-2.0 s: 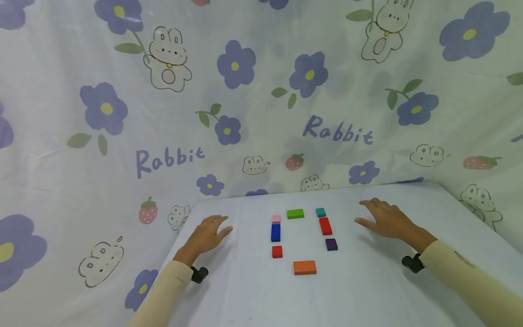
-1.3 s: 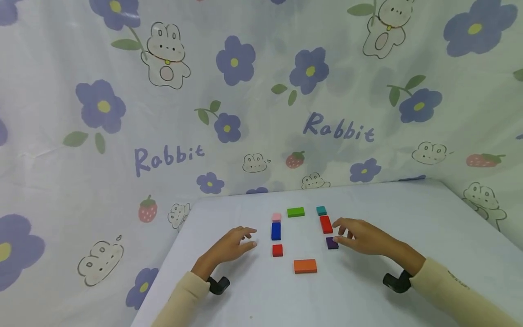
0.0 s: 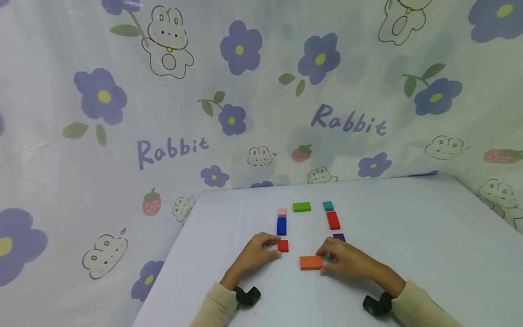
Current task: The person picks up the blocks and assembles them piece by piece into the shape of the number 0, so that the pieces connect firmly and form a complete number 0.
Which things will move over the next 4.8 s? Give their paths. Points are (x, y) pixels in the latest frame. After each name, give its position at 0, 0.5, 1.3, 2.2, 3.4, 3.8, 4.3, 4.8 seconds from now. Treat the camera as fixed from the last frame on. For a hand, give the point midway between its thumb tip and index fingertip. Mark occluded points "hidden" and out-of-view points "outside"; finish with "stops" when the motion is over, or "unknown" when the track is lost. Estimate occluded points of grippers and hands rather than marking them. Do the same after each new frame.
small red square block: (284, 245) (283, 244) (292, 251) stops
left hand: (272, 248) (271, 247) (280, 255) stops
right hand: (310, 268) (309, 264) (309, 265) (309, 266) (315, 256) (339, 234) (338, 239) (336, 241)

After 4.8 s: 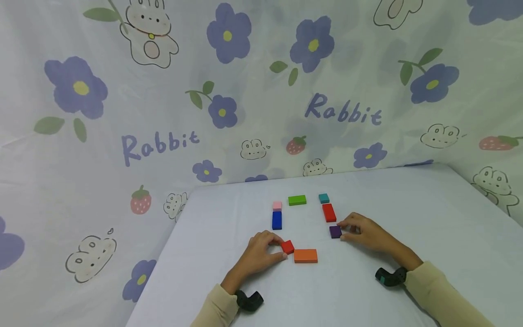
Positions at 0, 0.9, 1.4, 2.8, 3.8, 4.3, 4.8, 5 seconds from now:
purple square block: (335, 232) (331, 234) (325, 239) (322, 246) stops
right hand: (333, 235) (327, 238) (322, 244) (318, 252) stops

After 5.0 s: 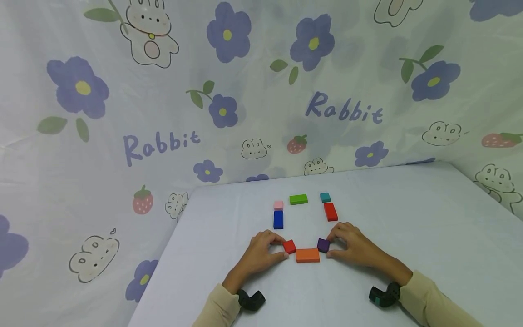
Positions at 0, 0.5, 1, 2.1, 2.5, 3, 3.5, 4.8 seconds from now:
red rectangular block: (330, 212) (330, 212) (330, 212) (330, 212) (330, 212) (329, 213) (329, 217) (320, 225)
right hand: (319, 252) (319, 241) (327, 228) (326, 213) (325, 214) (325, 215) (325, 219) (317, 229)

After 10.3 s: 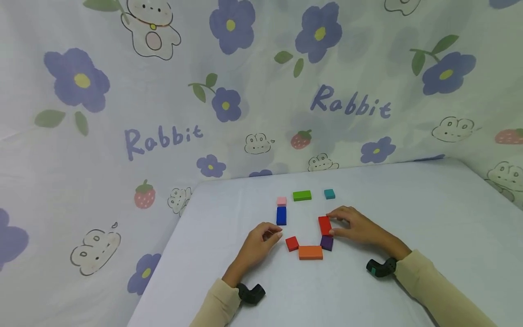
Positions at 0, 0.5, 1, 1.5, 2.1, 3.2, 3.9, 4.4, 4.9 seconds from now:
blue rectangular block: (281, 215) (281, 215) (281, 215) (281, 217) (282, 218) (288, 224) stops
left hand: (272, 235) (263, 219) (270, 217) (271, 218) (270, 219) (276, 225) stops

